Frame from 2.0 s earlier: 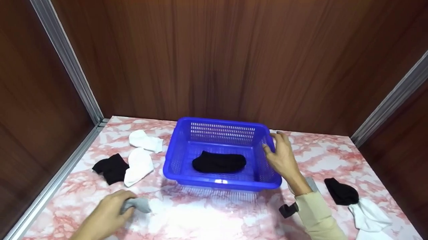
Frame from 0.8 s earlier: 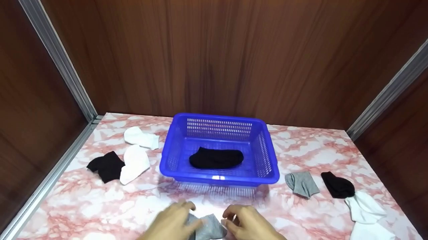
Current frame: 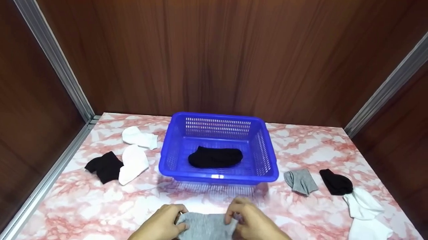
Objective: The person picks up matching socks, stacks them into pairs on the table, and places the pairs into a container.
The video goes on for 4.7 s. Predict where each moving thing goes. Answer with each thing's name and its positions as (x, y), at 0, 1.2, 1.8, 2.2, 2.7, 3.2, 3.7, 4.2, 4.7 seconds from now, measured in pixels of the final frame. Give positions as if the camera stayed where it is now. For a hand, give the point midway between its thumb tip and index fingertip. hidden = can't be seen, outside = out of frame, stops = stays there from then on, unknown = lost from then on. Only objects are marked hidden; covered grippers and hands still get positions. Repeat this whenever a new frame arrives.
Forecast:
gray ankle sock: (207, 227) (221, 225) (220, 219) (222, 218) (221, 219) (221, 226) stops
left hand: (194, 219) (200, 221) (197, 214) (207, 217) (206, 219) (203, 188) (187, 148) (179, 132) (175, 133)
right hand: (235, 223) (247, 221) (245, 217) (243, 223) (242, 221) (261, 203) (296, 180) (297, 178) (297, 175)

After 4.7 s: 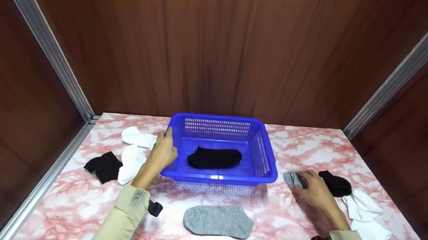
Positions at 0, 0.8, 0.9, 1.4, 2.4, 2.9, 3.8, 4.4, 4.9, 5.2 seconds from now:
gray ankle sock: (295, 180) (296, 178) (297, 176) (287, 177) (233, 207) (228, 211) (227, 211) (221, 220) stops
left hand: (175, 134) (175, 134) (175, 134) (177, 131) (234, 209) (230, 205) (221, 204) (193, 215) unknown
right hand: (296, 176) (298, 176) (298, 175) (287, 177) (237, 207) (234, 206) (243, 196) (243, 201) (244, 208) (246, 218)

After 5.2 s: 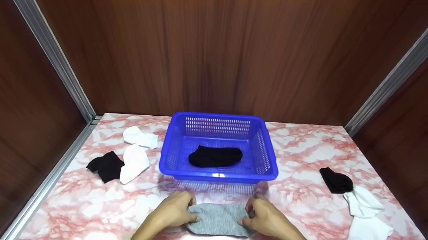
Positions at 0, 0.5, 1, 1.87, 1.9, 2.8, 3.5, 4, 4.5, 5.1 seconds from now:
gray ankle sock: (220, 219) (221, 211) (222, 217) (225, 214) (225, 214) (228, 200) (228, 173) (222, 157) (219, 145) (218, 138)
left hand: (199, 212) (202, 202) (197, 213) (202, 204) (202, 205) (203, 188) (203, 160) (201, 147) (200, 136) (200, 131)
right hand: (247, 216) (246, 204) (250, 207) (254, 209) (254, 209) (256, 189) (255, 166) (246, 150) (239, 134) (238, 130)

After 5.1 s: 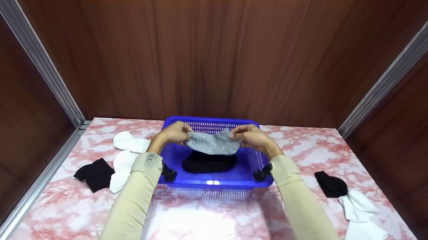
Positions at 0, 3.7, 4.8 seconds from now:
gray ankle sock: (213, 143) (215, 168) (216, 168)
left hand: (194, 136) (194, 153) (152, 133)
right hand: (233, 134) (238, 154) (256, 140)

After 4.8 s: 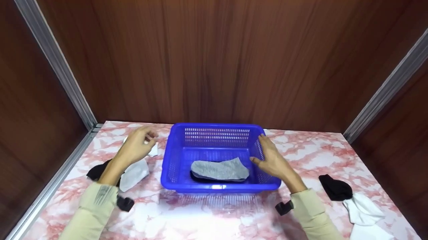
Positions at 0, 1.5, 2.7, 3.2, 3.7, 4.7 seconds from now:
black ankle sock: (102, 173) (102, 175) (141, 171) (162, 181) (202, 218) (213, 230)
left hand: (160, 136) (108, 168) (151, 161) (174, 170) (214, 207) (209, 215)
right hand: (260, 143) (267, 147) (265, 145) (259, 147) (224, 208) (233, 226)

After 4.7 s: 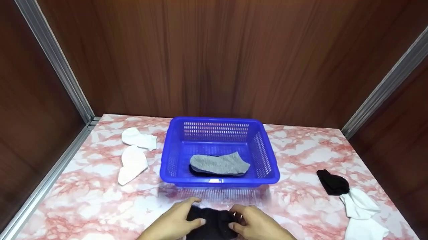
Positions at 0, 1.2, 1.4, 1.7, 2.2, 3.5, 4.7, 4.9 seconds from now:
black ankle sock: (213, 223) (220, 227) (219, 226) stops
left hand: (208, 208) (210, 230) (210, 235) (207, 232) (202, 221) (200, 217) stops
right hand: (231, 220) (238, 230) (238, 234) (246, 229) (250, 221) (247, 224) (250, 224) (251, 224)

